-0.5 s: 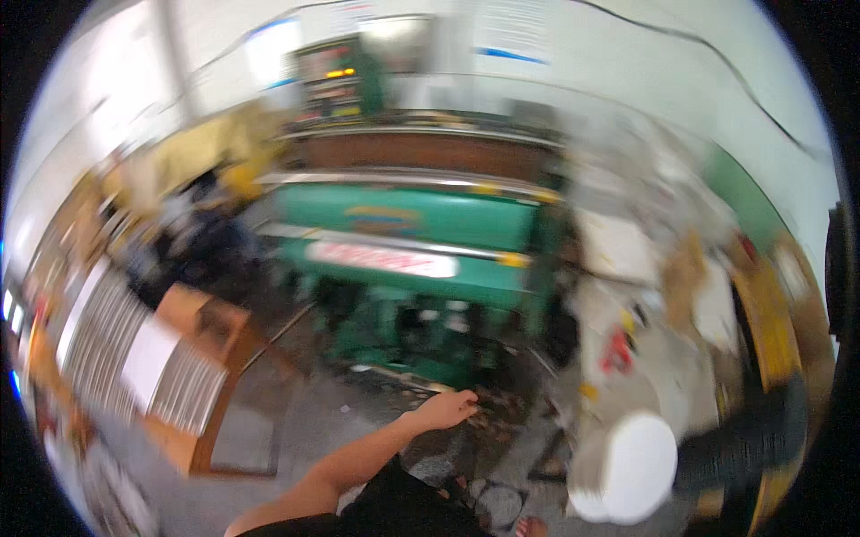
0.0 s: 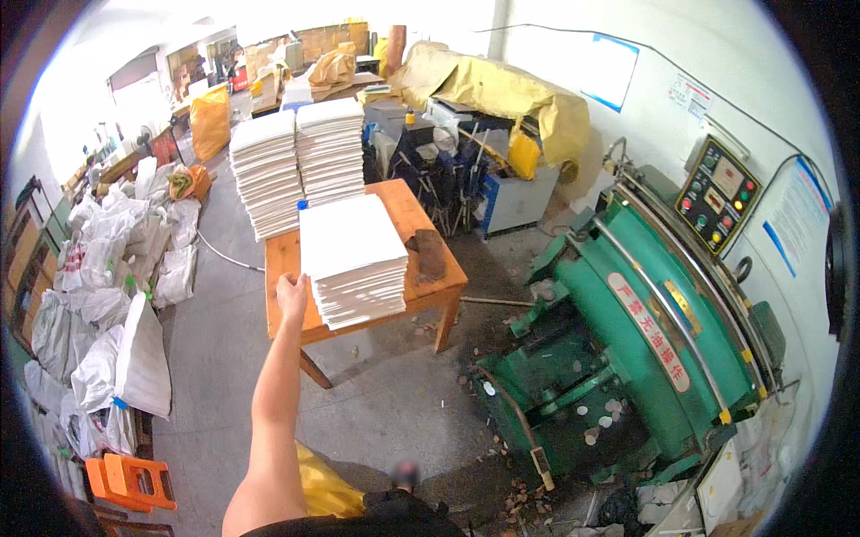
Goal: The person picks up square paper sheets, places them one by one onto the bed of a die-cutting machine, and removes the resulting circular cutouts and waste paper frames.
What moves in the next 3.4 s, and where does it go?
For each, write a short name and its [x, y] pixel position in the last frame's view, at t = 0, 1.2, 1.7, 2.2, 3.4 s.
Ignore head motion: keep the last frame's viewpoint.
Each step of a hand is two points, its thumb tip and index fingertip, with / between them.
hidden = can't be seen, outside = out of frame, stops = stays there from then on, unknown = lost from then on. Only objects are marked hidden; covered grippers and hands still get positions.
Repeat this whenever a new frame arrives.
plain white square paper sheet: [349, 235] [608, 345] [580, 420] [627, 367] [654, 383]
white square sheet with circular cut: hidden [660, 343] [603, 368] [670, 426] outside
left hand: [300, 276]/[293, 277] [518, 356]/[523, 347] [502, 430]/[504, 425] [591, 388]/[591, 388] [609, 509]/[605, 515]
right hand: [506, 523]/[500, 523] [693, 399]/[684, 393] [622, 387]/[617, 387] [668, 470]/[665, 464] outside

